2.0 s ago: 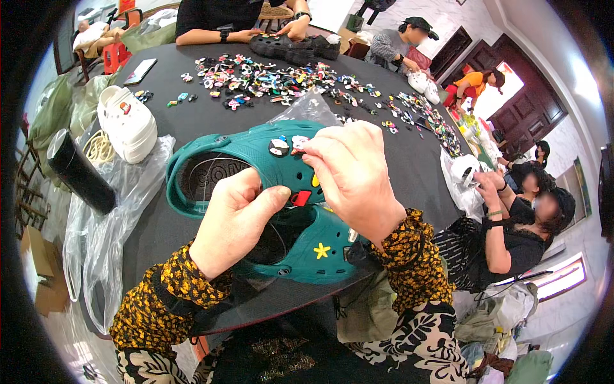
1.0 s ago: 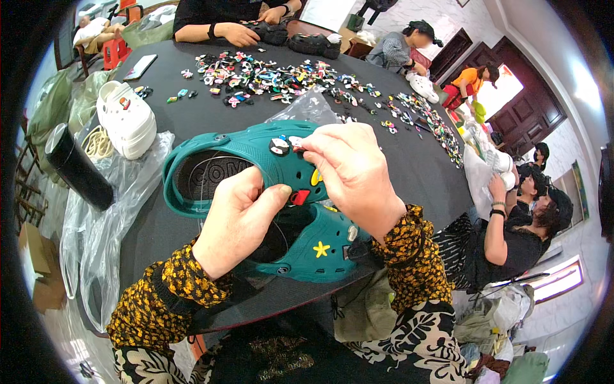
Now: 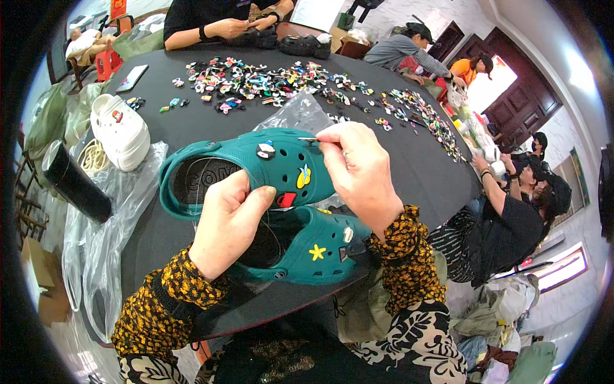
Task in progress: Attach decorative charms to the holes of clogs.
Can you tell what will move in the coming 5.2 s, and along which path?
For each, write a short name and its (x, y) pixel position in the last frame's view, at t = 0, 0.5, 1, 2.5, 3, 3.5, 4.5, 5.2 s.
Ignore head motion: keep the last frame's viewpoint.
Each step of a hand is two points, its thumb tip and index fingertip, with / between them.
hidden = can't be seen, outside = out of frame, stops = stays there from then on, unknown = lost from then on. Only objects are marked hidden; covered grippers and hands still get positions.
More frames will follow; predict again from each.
teal clog with red and yellow charms: (254, 173) (255, 175) (251, 178) (252, 181) (248, 182) (249, 183) (245, 188) (258, 185)
small pink and white charm: (308, 140) (297, 150) (285, 160) (284, 158) (284, 163) (287, 164) (277, 170) (288, 172)
left hand: (268, 192)/(267, 199) (273, 193)/(279, 186) (275, 201)/(255, 210) (270, 196)/(275, 193) (270, 196)/(264, 203) (267, 198)/(268, 196) (270, 200)/(251, 210) (269, 200)/(276, 197)
right hand: (324, 148)/(323, 140) (310, 167)/(302, 150) (302, 191)/(288, 161) (299, 168)/(288, 157) (298, 175)/(291, 164) (292, 177)/(298, 169) (299, 190)/(279, 180) (296, 179)/(290, 165)

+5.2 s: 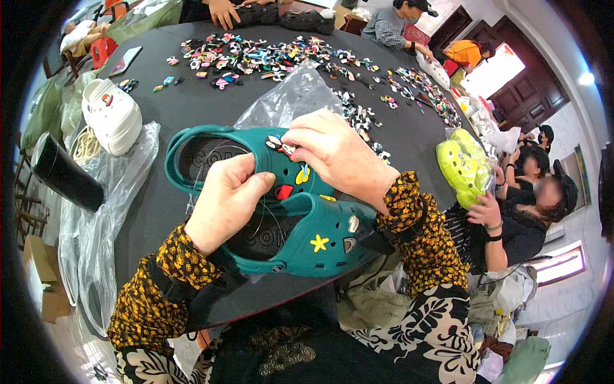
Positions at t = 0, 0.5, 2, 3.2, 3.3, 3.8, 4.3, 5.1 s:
teal clog with red and yellow charms: (254, 163) (253, 164) (291, 163) (267, 147) (252, 134) (242, 125) (233, 117) (234, 128)
teal clog with yellow starfish charm: (296, 237) (296, 237) (298, 232) (265, 219) (250, 206) (233, 163) (253, 172) (256, 184)
small pink and white charm: (288, 149) (288, 148) (308, 139) (259, 120) (237, 108) hidden hidden (220, 119)
clear plastic bag: (293, 98) (293, 98) (293, 98) (293, 98) (293, 98) (295, 171) (313, 169) (313, 169)
left hand: (267, 179)/(274, 176) (266, 180)/(273, 180) (290, 202)/(295, 153) (224, 199)/(234, 174) (206, 192)/(214, 172) (197, 155)/(194, 158) (225, 165)/(219, 169) (227, 169)/(218, 166)
right hand: (296, 156)/(290, 141) (291, 156)/(293, 144) (352, 232)/(369, 198) (369, 227)/(384, 192) (374, 217)/(385, 185) (357, 176)/(351, 161) (377, 162)/(369, 149) (366, 156)/(364, 150)

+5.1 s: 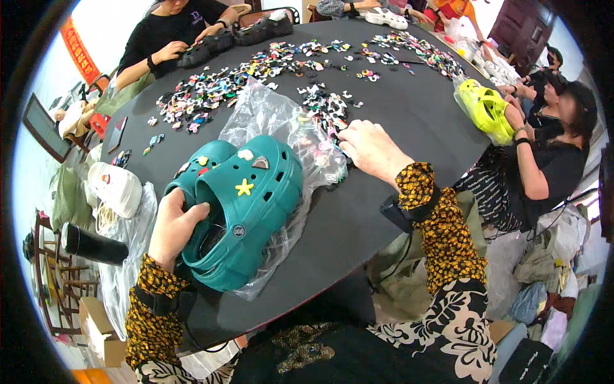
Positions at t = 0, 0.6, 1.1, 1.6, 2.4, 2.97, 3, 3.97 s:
teal clog with red and yellow charms: (197, 171) (180, 201) (213, 204) (226, 208) (226, 219) (306, 196) (317, 194) (411, 116)
teal clog with yellow starfish charm: (242, 209) (242, 186) (281, 190) (283, 191) (285, 189) (372, 166) (382, 165) (440, 112)
small pink and white charm: (183, 168) (189, 172) (194, 175) (207, 170) (197, 186) (268, 153) (281, 149) (400, 87)
clear plastic bag: (293, 158) (298, 170) (304, 155) (292, 158) (283, 140) (365, 95) (375, 95) (420, 114)
left hand: (204, 207)/(197, 206) (197, 192)/(197, 194) (219, 214)/(222, 218) (192, 227)/(192, 222) (195, 227)/(196, 236) (255, 204)/(260, 214) (267, 199)/(271, 210) (402, 145)/(398, 141)
right hand: (346, 146)/(344, 140) (315, 141)/(315, 117) (319, 151)/(314, 134) (314, 161)/(309, 143) (306, 152)/(293, 135) (398, 128)/(386, 113) (407, 128)/(396, 114) (446, 110)/(446, 101)

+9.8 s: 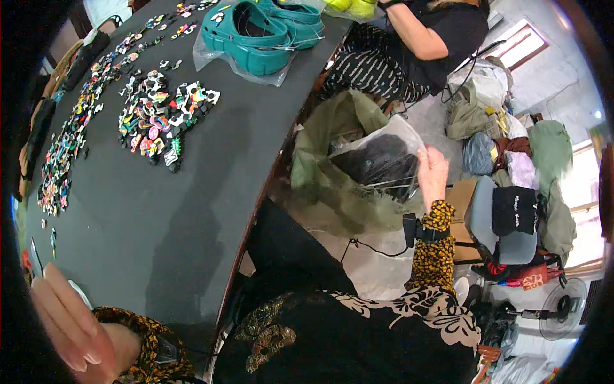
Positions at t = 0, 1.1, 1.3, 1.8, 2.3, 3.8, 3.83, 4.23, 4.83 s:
clear zip bag of black clogs: (379, 161) (336, 70) (281, 74) (151, 162) (145, 236) (153, 202) (151, 200) (149, 204) (148, 218)
right hand: (421, 150)/(421, 152) (500, 38)/(489, 28) (458, 9)/outside (323, 45)/(306, 43) (243, 108)/(228, 115) (313, 235)/(302, 232) (311, 235)/(300, 232) (302, 242)/(286, 236) (299, 227)/(292, 222)

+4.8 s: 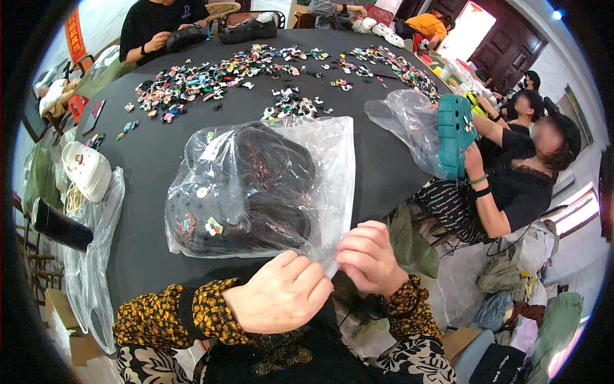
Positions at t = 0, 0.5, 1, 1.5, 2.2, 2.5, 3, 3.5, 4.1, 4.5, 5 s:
clear zip bag of black clogs: (261, 194) (257, 218) (251, 226) (254, 221) (236, 208) (235, 208) (227, 210) (227, 212) (245, 212) (243, 210) (296, 182)
left hand: (317, 293)/(312, 287) (289, 337)/(285, 332) (252, 356)/(244, 343) (251, 289)/(253, 252) (270, 295)/(258, 270) (269, 295)/(258, 286) (244, 272)/(237, 269) (226, 267)/(224, 272) (241, 279)/(238, 275) (209, 245)/(209, 241) (187, 185)/(188, 161)
right hand: (340, 265)/(341, 257) (360, 211)/(363, 204) (372, 181)/(372, 172) (352, 257)/(343, 250) (323, 268)/(313, 257) (320, 258)/(309, 243) (294, 283)/(284, 278) (293, 259)/(293, 244) (247, 224)/(254, 196) (244, 207)/(252, 195) (331, 224)/(324, 193)

